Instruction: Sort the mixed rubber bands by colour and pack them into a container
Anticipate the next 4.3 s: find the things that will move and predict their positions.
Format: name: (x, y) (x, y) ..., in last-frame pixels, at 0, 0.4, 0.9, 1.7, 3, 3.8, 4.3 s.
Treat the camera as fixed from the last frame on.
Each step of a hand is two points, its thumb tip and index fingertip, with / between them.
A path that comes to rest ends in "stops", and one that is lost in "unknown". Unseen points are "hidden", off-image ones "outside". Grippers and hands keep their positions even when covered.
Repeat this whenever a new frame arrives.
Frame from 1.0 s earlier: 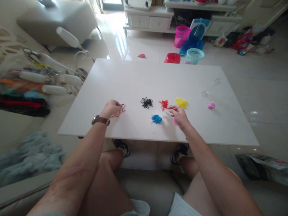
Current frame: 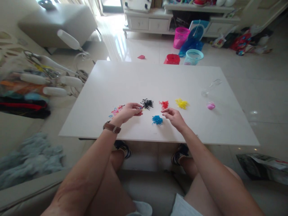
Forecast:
small bunch of mixed rubber bands: (141, 112) (156, 112) (158, 110) (163, 106) (162, 105) (165, 109) (164, 110)
left hand: (144, 111)/(143, 109) (159, 113)/(157, 111) (161, 111)/(160, 109) (167, 105)/(163, 106) (164, 104)/(161, 105) (168, 109)/(166, 109) (167, 110)/(163, 110)
right hand: (163, 113)/(162, 113) (160, 114)/(157, 112) (164, 110)/(162, 112) (181, 106)/(182, 103) (166, 112)/(165, 108) stops

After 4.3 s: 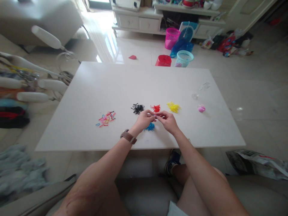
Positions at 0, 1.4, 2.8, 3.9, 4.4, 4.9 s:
left hand: (158, 116)/(154, 116) (155, 121)/(154, 119) (143, 112)/(143, 111) (135, 110)/(133, 106) (135, 113)/(134, 108) (128, 117)/(119, 116)
right hand: (156, 116)/(154, 114) (158, 115)/(157, 115) (176, 123)/(173, 122) (172, 119)/(171, 119) stops

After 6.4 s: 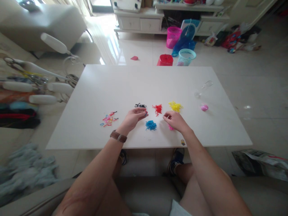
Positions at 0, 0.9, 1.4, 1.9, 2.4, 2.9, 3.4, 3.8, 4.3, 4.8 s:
small bunch of red and blue rubber bands: (146, 114) (158, 117) (156, 116) (155, 116) (157, 115) (151, 119) (151, 121) (152, 122) hidden hidden
left hand: (147, 113)/(146, 110) (159, 119)/(158, 116) (155, 117)/(154, 114) (155, 118)/(154, 115) (157, 119)/(155, 115) (150, 122)/(153, 120) (150, 123)/(153, 121) (150, 122)/(152, 121) (150, 122)/(151, 121) (115, 121)/(116, 119)
right hand: (164, 117)/(164, 120) (161, 118)/(160, 119) (163, 114)/(163, 115) (161, 113)/(161, 113) (158, 116)/(159, 115) (162, 113)/(163, 115) (162, 116)/(162, 117) (162, 116)/(160, 116) stops

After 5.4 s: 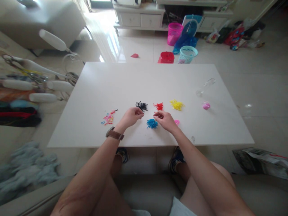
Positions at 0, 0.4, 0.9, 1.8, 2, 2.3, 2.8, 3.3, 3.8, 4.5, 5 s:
red rubber band: (143, 115) (153, 115) (155, 114) (160, 113) (160, 113) (161, 112) (161, 112) hidden hidden hidden hidden
left hand: (144, 115)/(143, 116) (153, 117)/(153, 116) (151, 113)/(149, 113) (142, 111)/(141, 108) (142, 111)/(142, 108) (143, 112)/(143, 109) (140, 114)/(142, 112) (137, 116)/(140, 114) (135, 127)/(138, 125) (98, 130)/(97, 127) (98, 129)/(97, 126)
right hand: (155, 117)/(153, 117) (153, 116)/(153, 117) (156, 114)/(156, 115) (161, 113)/(161, 114) (162, 113)/(162, 114) (163, 112)/(163, 111) (163, 111)/(163, 110) (167, 116)/(165, 114) (188, 136)/(182, 130) (197, 152)/(191, 143) (176, 133)/(171, 125)

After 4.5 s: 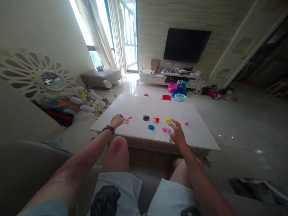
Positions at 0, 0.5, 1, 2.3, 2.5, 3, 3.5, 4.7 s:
red rubber band: hidden hidden hidden (148, 119) (148, 120) (156, 123) stops
left hand: (124, 119)/(123, 119) (120, 124)/(120, 122) (124, 126)/(124, 123) (149, 120)/(148, 121) (147, 120)/(146, 121) (146, 121)/(146, 121) (147, 123)/(147, 123) (145, 128)/(147, 126)
right hand: (169, 129)/(167, 126) (161, 122)/(159, 118) (156, 124)/(154, 121) (148, 120)/(148, 119) (149, 120)/(149, 120) (156, 122)/(157, 121) (157, 123)/(156, 122) (155, 123)/(154, 122)

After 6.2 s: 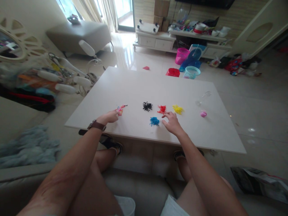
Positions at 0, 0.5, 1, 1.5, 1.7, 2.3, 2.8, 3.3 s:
pink rubber bands: hidden hidden hidden (128, 115) (141, 117) (152, 118) stops
right hand: (163, 120)/(161, 118) (161, 121)/(160, 119) (160, 122)/(159, 120) (159, 123)/(158, 121) (154, 124)/(152, 122) (154, 121)/(153, 118) stops

